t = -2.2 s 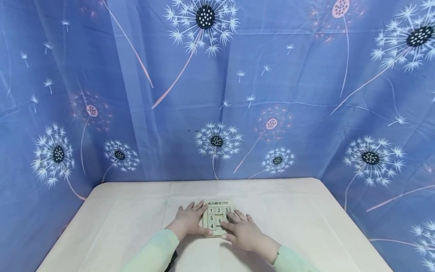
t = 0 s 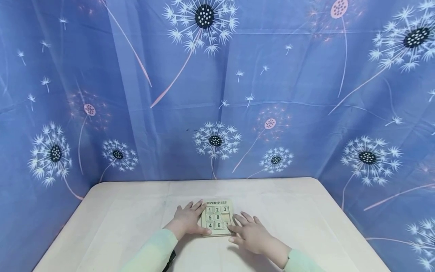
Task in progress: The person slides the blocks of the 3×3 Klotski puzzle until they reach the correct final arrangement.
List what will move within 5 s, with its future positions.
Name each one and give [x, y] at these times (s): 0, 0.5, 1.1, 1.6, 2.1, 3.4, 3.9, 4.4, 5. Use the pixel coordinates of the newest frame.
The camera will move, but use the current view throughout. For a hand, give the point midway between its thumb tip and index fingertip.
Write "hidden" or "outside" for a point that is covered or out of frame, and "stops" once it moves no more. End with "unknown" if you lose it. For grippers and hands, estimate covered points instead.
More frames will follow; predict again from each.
number 6 puzzle tile: [219, 225] [218, 226] hidden hidden hidden [227, 225] [226, 223] [226, 217] [223, 217]
number 7 puzzle tile: [227, 225] hidden hidden hidden hidden [225, 217] [218, 217] stops
right hand: [230, 232] [221, 229] [219, 231] [221, 231] [213, 228] [228, 222] [226, 228] [229, 226] [220, 232]

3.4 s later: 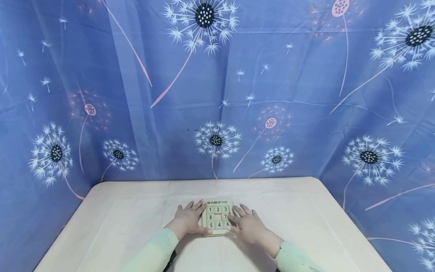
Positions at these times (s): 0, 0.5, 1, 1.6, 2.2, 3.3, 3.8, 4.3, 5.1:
number 6 puzzle tile: [228, 224] [227, 223] [226, 217] [224, 217] stops
number 7 puzzle tile: [226, 217] [218, 217] [218, 217] [218, 217] [218, 217] hidden [218, 217] [210, 217] [210, 217]
right hand: [228, 222] [226, 228] [230, 226] [220, 232] [226, 231] [212, 226] [220, 223] [221, 222] [229, 229]

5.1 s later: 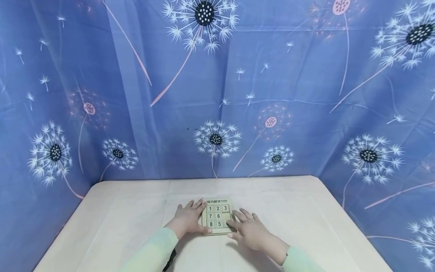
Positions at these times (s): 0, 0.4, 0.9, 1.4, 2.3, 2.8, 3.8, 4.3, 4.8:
number 4 puzzle tile: [228, 223] [226, 216] hidden hidden [225, 216] [218, 216] stops
number 6 puzzle tile: [218, 216] [218, 216] [218, 216] [219, 217] [219, 224] [219, 224] [222, 225] hidden hidden
right hand: [229, 228] [228, 223] [223, 233] [224, 225] [223, 222] [229, 229] [224, 232] [223, 226] [218, 232]

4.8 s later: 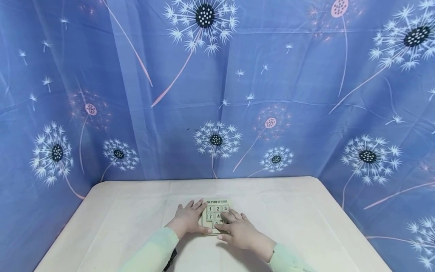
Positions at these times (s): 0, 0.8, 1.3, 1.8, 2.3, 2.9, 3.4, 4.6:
right hand: [218, 232] [214, 226] [217, 229] [224, 223] [219, 224] [229, 218] [232, 221] [225, 221]

